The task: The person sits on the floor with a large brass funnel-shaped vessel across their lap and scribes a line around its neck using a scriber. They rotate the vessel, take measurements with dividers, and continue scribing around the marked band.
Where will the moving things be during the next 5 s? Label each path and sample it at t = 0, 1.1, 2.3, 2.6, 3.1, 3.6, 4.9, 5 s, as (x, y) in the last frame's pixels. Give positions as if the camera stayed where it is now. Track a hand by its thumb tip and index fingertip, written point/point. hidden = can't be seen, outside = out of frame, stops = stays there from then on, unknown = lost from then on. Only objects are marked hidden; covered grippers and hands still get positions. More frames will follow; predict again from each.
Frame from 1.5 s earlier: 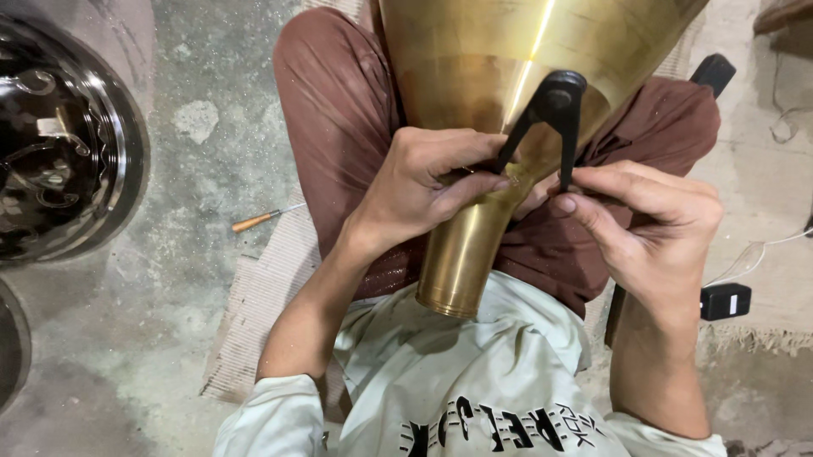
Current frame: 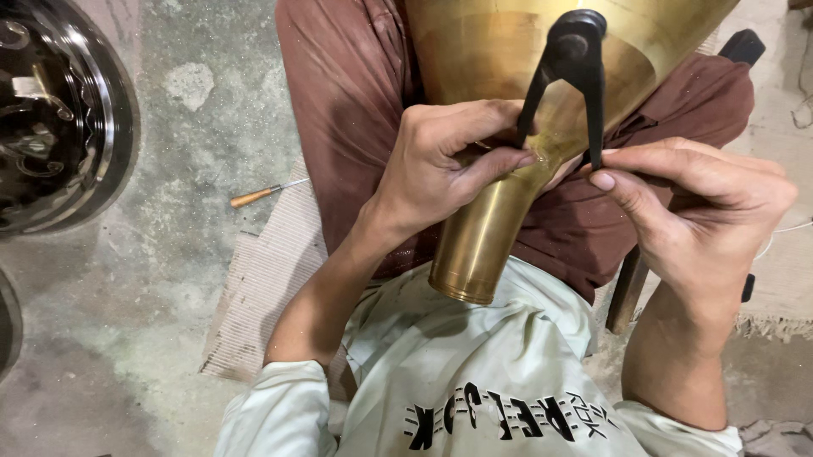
large brass funnel-shaped vessel: (533, 70) (522, 88) (529, 84) (526, 85) (521, 82) (522, 88) (491, 90) (490, 93)
black metal dividers: (567, 79) (543, 85) (513, 73) (540, 86) (552, 87) (593, 123) (554, 200) (554, 202)
left hand: (528, 157)/(527, 113) (498, 157)/(508, 119) (491, 150)/(491, 120) (511, 157)/(521, 105) (517, 163)/(524, 115) (513, 170)/(535, 124) (475, 181)/(503, 165) (474, 178)/(500, 166)
right hand: (597, 169)/(617, 151) (556, 177)/(575, 157) (562, 163)/(582, 149) (571, 165)/(595, 148) (583, 165)/(597, 149) (573, 174)/(593, 156) (497, 185)/(506, 182) (499, 184)/(506, 181)

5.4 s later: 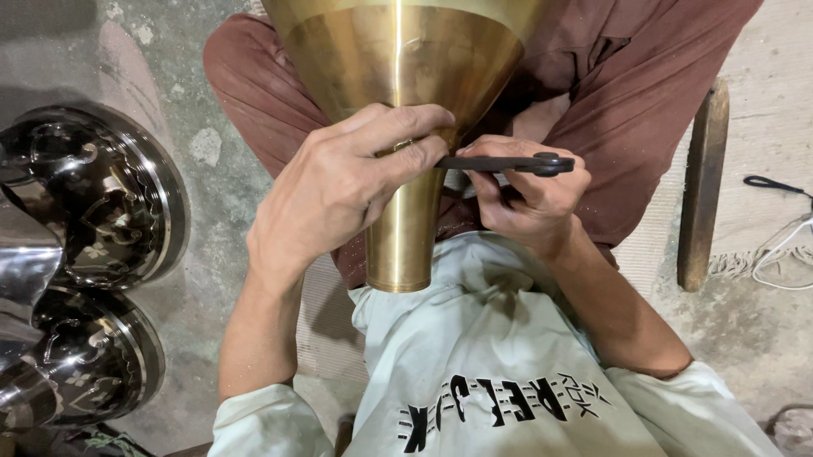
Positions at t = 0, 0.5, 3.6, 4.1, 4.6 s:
large brass funnel-shaped vessel: (401, 76) (403, 75) (472, 27) (473, 43) (401, 84)
black metal dividers: (511, 164) (521, 167) (592, 212) (592, 212) (575, 211)
left hand: (415, 164)/(440, 141) (416, 167)/(441, 144) (410, 276)/(500, 257) (438, 253)/(472, 209) (415, 237)/(312, 163)

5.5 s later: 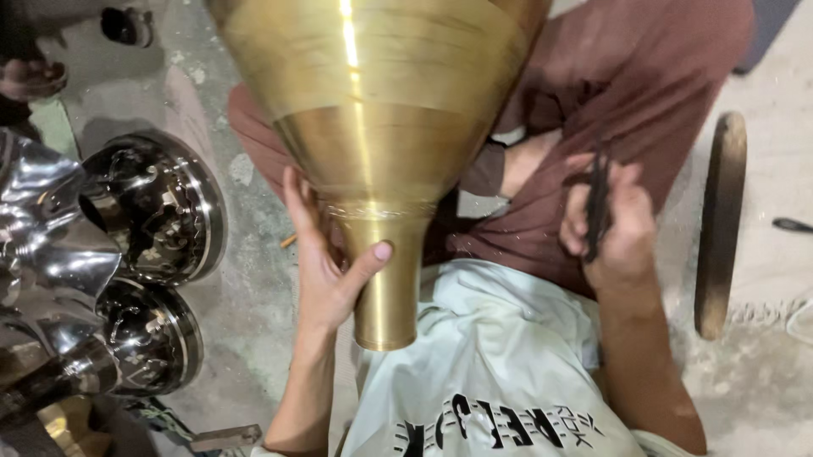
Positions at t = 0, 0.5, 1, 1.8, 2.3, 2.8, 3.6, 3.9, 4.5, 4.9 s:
large brass funnel-shaped vessel: (375, 121) (434, 95) (459, 58) (467, 65) (427, 97) (403, 107) (414, 111) (415, 112) (477, 65) (487, 37)
black metal dividers: (596, 203) outside outside outside (637, 160) (525, 265) (507, 270) (497, 269) (442, 248) (502, 223)
left hand: (391, 247)/(286, 167) (422, 257)/(352, 185) (452, 286)/(370, 209) (407, 264)/(438, 210) (388, 241)/(438, 205) (448, 257)/(301, 174) (462, 250)/(321, 157) (464, 251)/(322, 156) (451, 272)/(453, 186) (498, 280)/(486, 172)
right hand: (635, 168)/(572, 167) outside outside outside (615, 193)/(654, 123) (518, 280)/(565, 201) (524, 283)/(551, 229) (522, 278)/(542, 230) (596, 244)/(499, 226) (676, 200)/(555, 199)

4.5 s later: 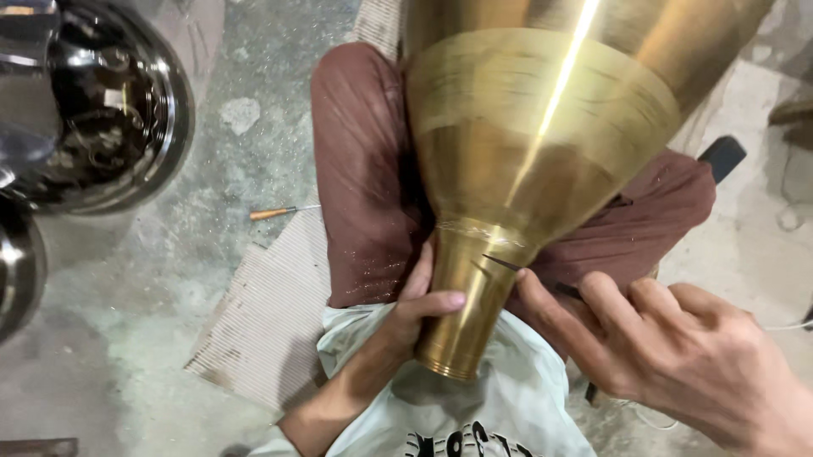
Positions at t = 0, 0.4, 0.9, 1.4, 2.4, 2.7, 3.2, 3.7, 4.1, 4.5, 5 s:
large brass funnel-shaped vessel: (533, 140) (567, 126) (577, 124) (584, 126) (581, 126) (580, 129) (576, 129) (576, 129) (573, 131) (569, 132) (564, 134)
black metal dividers: (546, 279) (589, 275) (615, 283) (620, 283) (607, 283) (609, 283) (608, 283) (602, 289) (609, 284) (594, 289) (602, 290)
left hand: (455, 302)/(449, 224) (505, 320)/(493, 224) (531, 333)/(504, 222) (534, 335)/(505, 225) (533, 334)/(503, 225) (530, 333)/(500, 225) (529, 331)/(502, 223) (528, 332)/(501, 223) (521, 330)/(500, 223) (518, 327)/(503, 223) (509, 323)/(501, 224)
right hand: (597, 311)/(534, 274) (657, 296)/(572, 267) (687, 293)/(594, 274) (689, 300)/(601, 279) (668, 300)/(587, 274) (661, 297)/(584, 272) (676, 300)/(589, 275) (674, 309)/(587, 282) (671, 312)/(585, 272) stops

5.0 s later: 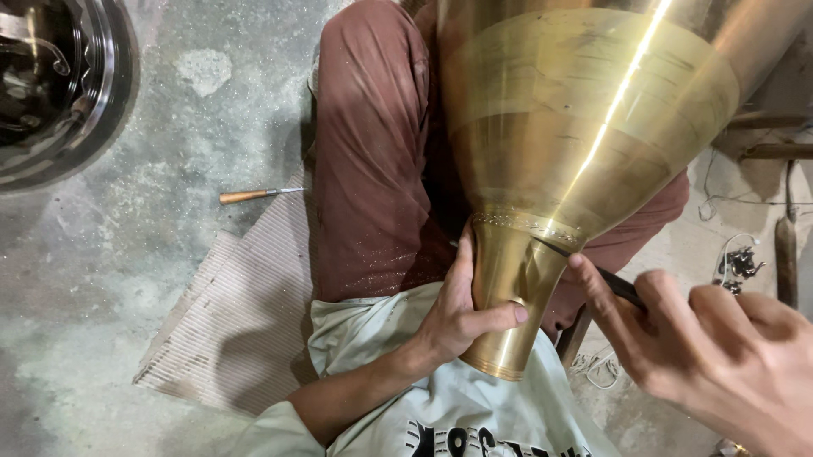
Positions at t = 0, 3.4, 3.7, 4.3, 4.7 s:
large brass funnel-shaped vessel: (572, 127) (512, 139) (514, 134) (543, 134) (508, 126)
black metal dividers: (606, 278) hidden (577, 279) stops
left hand: (518, 312)/(494, 212) outside (506, 123)/(448, 4) (493, 242)/(454, 137) (456, 244)/(401, 136)
right hand: (654, 297)/(583, 264) (654, 142)/(617, 91) (647, 143)/(596, 99) (578, 265)/(587, 259) (572, 296)/(583, 293)

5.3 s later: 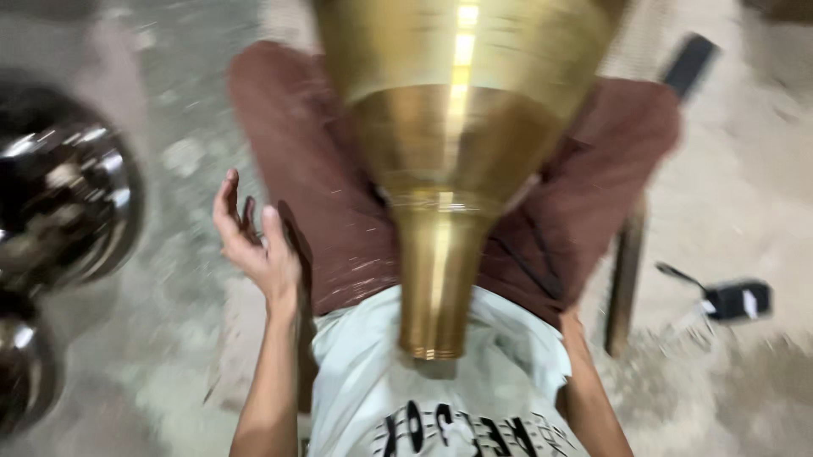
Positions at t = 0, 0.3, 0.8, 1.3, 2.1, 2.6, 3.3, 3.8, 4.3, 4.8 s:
large brass funnel-shaped vessel: (457, 114) (457, 114) (457, 114) (457, 114) (457, 114) (469, 120) (470, 126) (470, 128) (473, 129) (471, 137)
scriber with orange wooden handle: (249, 241) (251, 241) (260, 239) (258, 241) (586, 225) (560, 243) (561, 245) (566, 257) (570, 261) (577, 274)
left hand: (269, 195)/(221, 165) (252, 238)/(229, 214) (259, 207)/(240, 189) (252, 226)/(245, 224) (424, 286)/(401, 255) (414, 278)/(417, 223) (417, 281)/(420, 225) (418, 283)/(420, 224) (421, 288)/(424, 229) (422, 295)/(423, 235)
right hand: (521, 250)/(537, 228) (575, 248)/(585, 246) (642, 232)/(663, 227) (642, 229)/(656, 222) (530, 256)/(563, 217) (509, 236)/(577, 190) (511, 244)/(539, 213) (506, 242)/(520, 239) (509, 247)/(521, 259) (510, 258)/(531, 288)

